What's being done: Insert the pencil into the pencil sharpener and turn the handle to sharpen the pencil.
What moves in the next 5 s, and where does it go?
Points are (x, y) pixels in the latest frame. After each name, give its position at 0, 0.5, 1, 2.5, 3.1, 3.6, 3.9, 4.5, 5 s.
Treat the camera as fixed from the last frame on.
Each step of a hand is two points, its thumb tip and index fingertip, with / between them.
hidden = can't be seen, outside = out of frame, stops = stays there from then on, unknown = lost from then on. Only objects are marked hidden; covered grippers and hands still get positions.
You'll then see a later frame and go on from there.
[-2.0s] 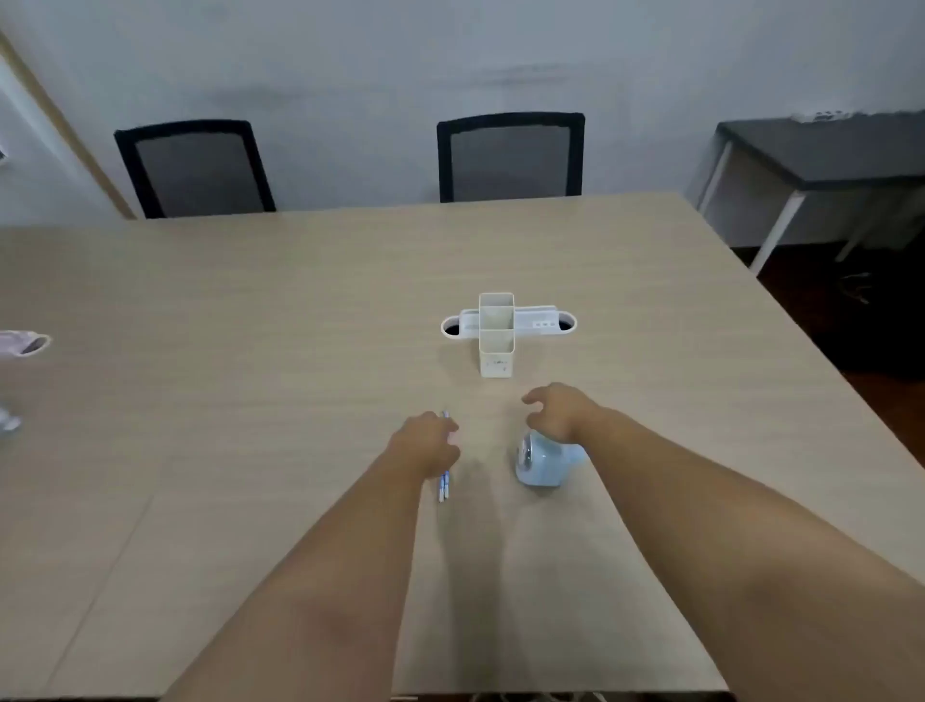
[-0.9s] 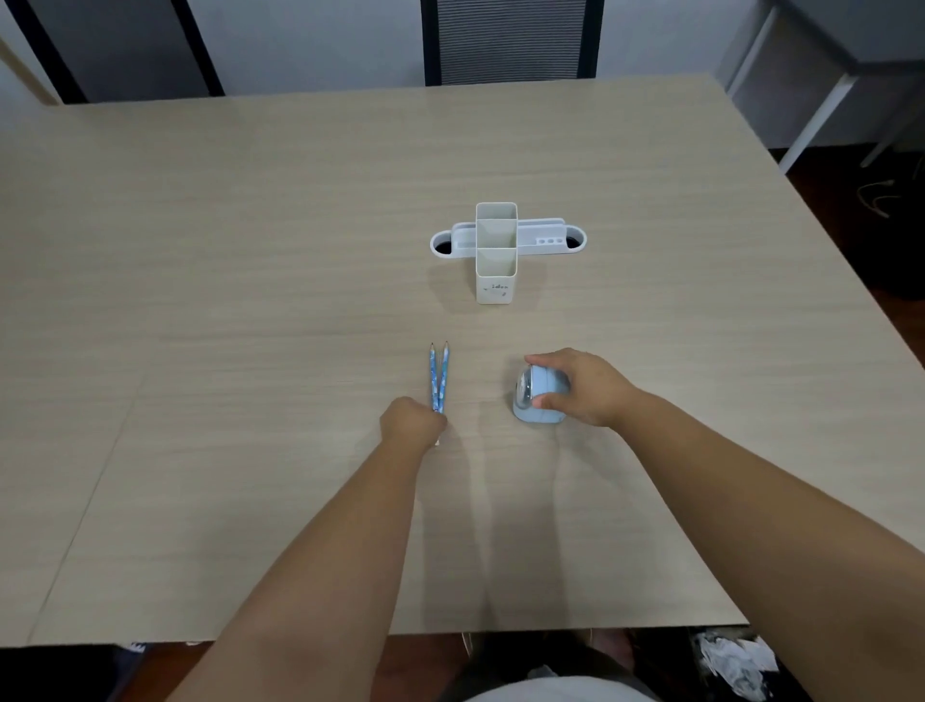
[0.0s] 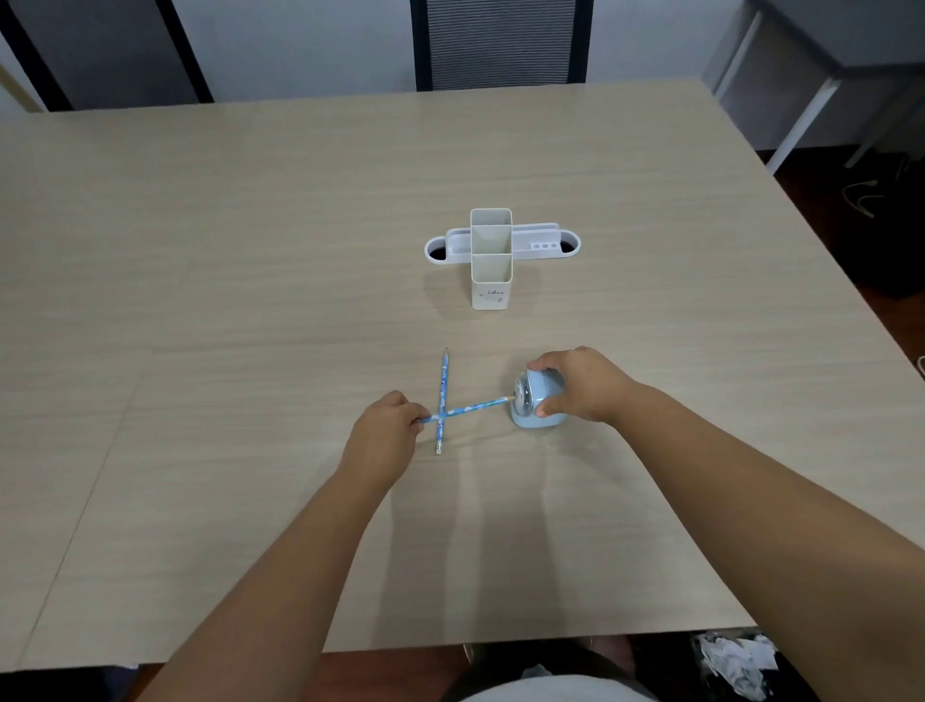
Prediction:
blue patterned pencil: (460, 411) (475, 394) (481, 399) (491, 391) stops
light blue hand-crank pencil sharpener: (539, 398) (541, 399) (545, 396) (554, 396) (551, 396) (550, 399) (556, 401) stops
left hand: (415, 420)/(425, 412) (431, 401)/(449, 393) (465, 405)/(468, 385) (550, 405)/(550, 358) (553, 408)/(549, 365) (552, 411)/(551, 366) (553, 413)/(559, 369) (558, 418)/(561, 371) (560, 418)/(561, 373)
right hand: (538, 408)/(532, 361) (537, 410)/(531, 362) (537, 409)/(531, 356) (603, 421)/(594, 415) (596, 425)/(589, 424) (594, 429)/(585, 427) (603, 391)/(599, 382) (602, 375)/(599, 370) (595, 376)/(594, 374)

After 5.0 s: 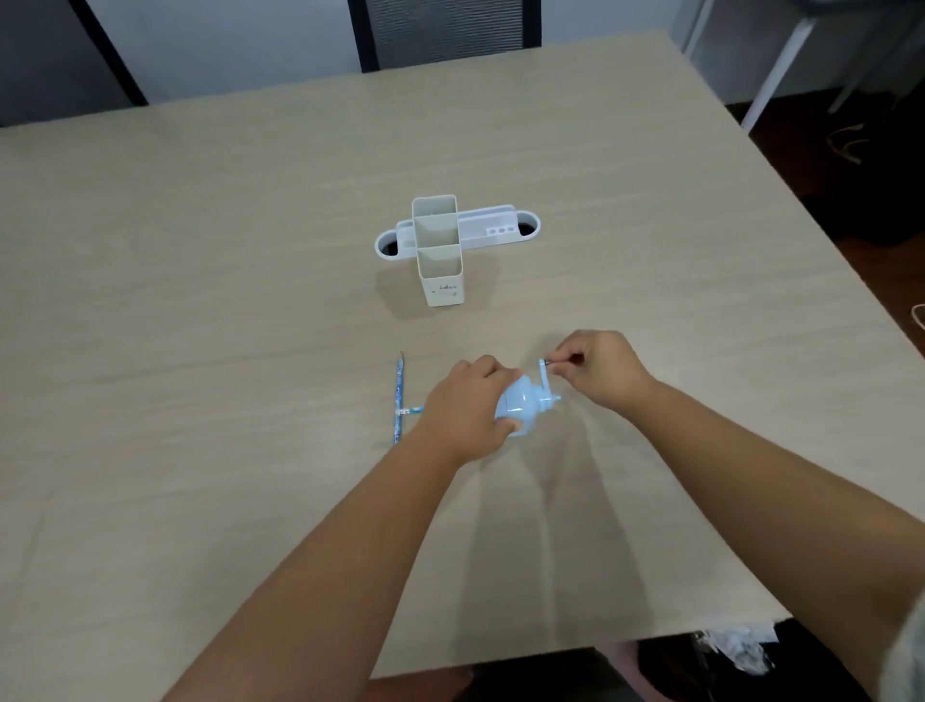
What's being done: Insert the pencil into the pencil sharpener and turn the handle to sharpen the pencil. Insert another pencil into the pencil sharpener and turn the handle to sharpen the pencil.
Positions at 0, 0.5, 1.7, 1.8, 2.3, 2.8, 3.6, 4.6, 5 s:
blue patterned pencil: (421, 410) (421, 410) (421, 410) (421, 410) (421, 410) (447, 410) (358, 425) (368, 420) (368, 420)
blue patterned pencil: (399, 401) (399, 401) (399, 401) (399, 401) (399, 401) (399, 401) (399, 401) (411, 410) (385, 428)
left hand: (515, 421)/(516, 371) (516, 420)/(518, 369) (516, 421)/(514, 368) (516, 420)/(516, 368) (501, 418)/(492, 350) (440, 410)/(447, 401) (359, 437)/(356, 429) (418, 433)/(412, 400) (372, 432)/(388, 418)
right hand: (554, 370)/(553, 368) (554, 372)/(553, 367) (570, 420)/(558, 420) (578, 439)/(565, 436) (562, 394)/(554, 371) (502, 417)/(490, 383) (501, 416)/(488, 385) (501, 419)/(490, 387) (503, 418)/(493, 369)

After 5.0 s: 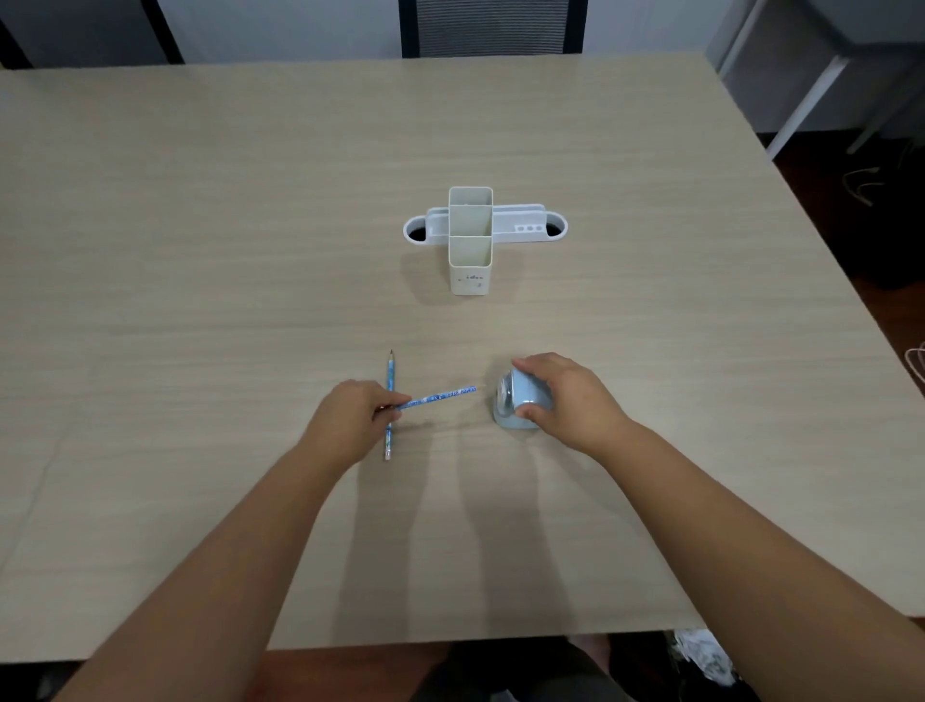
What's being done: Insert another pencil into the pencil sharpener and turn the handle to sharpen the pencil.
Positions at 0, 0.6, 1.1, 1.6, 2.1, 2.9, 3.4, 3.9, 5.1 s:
blue patterned pencil: (425, 400) (448, 403) (458, 402) (482, 381) stops
left hand: (392, 408)/(407, 397) (434, 399)/(449, 393) (455, 401)/(468, 398) (507, 405)/(503, 353) (539, 408)/(542, 358) (541, 411)/(546, 363) (541, 414)/(547, 364) (541, 415)/(541, 367) (544, 420)/(548, 373)
right hand: (522, 408)/(516, 360) (521, 411)/(513, 368) (521, 411)/(511, 368) (582, 436)/(588, 398) (586, 431)/(584, 427) (581, 379)/(572, 378) (579, 395)/(571, 393) (584, 427)/(579, 429) (583, 384)/(580, 378)

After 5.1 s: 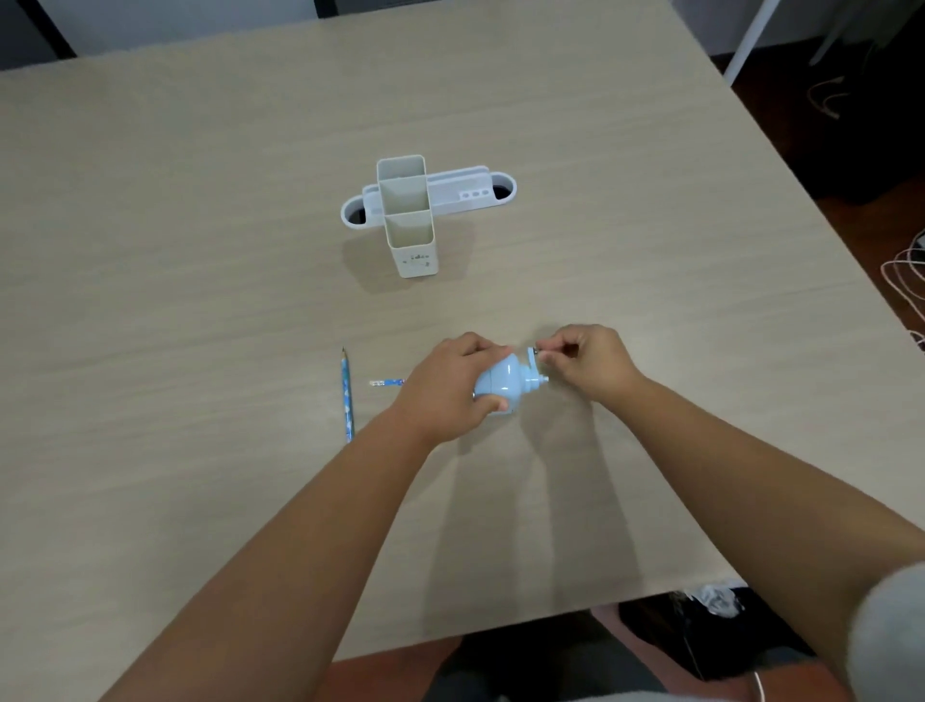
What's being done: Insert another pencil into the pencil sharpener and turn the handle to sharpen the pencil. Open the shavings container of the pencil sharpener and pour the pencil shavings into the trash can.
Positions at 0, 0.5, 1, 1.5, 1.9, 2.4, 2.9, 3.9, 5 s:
blue patterned pencil: (402, 382) (402, 382) (402, 382) (412, 390) (407, 400) (327, 401) (336, 414) (338, 403) (338, 403)
left hand: (505, 403)/(505, 351) (502, 400)/(504, 347) (503, 400)/(504, 343) (414, 382)/(423, 369) (400, 398)/(408, 391) (338, 427)/(345, 432) (345, 429)/(324, 450) (396, 388)/(394, 364) (491, 392)/(501, 358)
right hand: (545, 357)/(541, 351) (544, 348)/(538, 339) (546, 394)/(540, 374) (478, 403)/(460, 357) (491, 399)/(463, 364) (494, 394)/(461, 363) (490, 397)/(460, 362) (533, 420)/(518, 401) (551, 411)/(544, 354)

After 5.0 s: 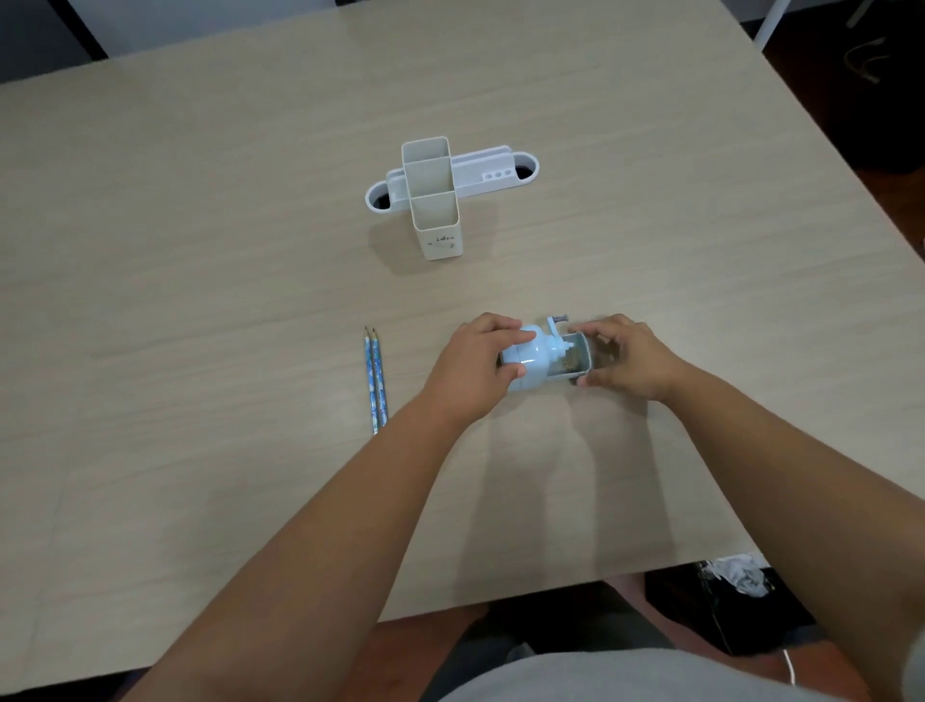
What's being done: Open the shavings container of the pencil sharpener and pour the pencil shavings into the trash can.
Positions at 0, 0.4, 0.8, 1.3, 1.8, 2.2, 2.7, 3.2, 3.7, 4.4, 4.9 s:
translucent blue shavings drawer: (571, 356) (633, 395) (735, 457) outside outside outside outside outside outside outside (738, 440)
left hand: (519, 368)/(529, 334) (562, 390)/(569, 344) (701, 475)/(724, 407) (840, 564)/(875, 512) (803, 572)/(846, 523) (788, 567)/(837, 520) (775, 563)/(837, 520) (769, 562)/(834, 520) (768, 561)/(836, 519) (809, 549)/(847, 485) (624, 411)/(622, 393)
right hand: (578, 386)/(570, 330) (643, 435)/(652, 372) (777, 494)/(764, 441) outside outside outside outside outside outside outside (777, 444)/(753, 432)

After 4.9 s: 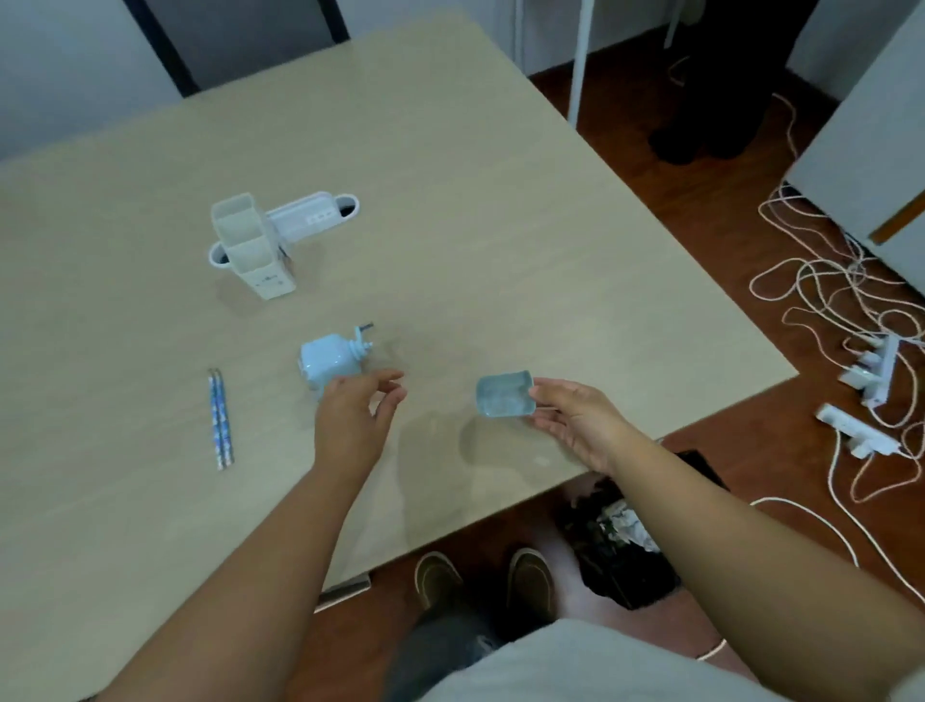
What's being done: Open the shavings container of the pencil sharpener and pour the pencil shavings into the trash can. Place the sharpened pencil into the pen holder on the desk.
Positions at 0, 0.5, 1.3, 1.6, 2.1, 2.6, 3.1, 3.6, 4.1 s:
blue patterned pencil: (224, 417) (224, 417) (224, 417) (224, 417) (224, 417) (227, 414) (228, 296) (239, 221) (229, 252)
blue patterned pencil: (215, 420) (215, 420) (215, 420) (215, 420) (207, 425) (177, 435) (185, 316) (198, 230) (235, 254)
translucent blue shavings drawer: (506, 395) (381, 363) hidden hidden hidden hidden hidden hidden hidden
left hand: (401, 390)/(399, 375) (326, 383)/(320, 352) (263, 371)/(261, 352) (197, 440)/(197, 437) (195, 446)/(193, 438) (164, 449)/(163, 430) (174, 320)/(175, 319) (186, 230)/(189, 229) (210, 254)/(226, 264)
right hand: (529, 391)/(523, 387) (399, 357)/(405, 352) (371, 328)/(363, 351) (355, 303)/(341, 311) (212, 394)/(206, 392) (206, 412)/(221, 407) (212, 301)/(214, 297) (229, 219)/(230, 214) (232, 245)/(232, 265)

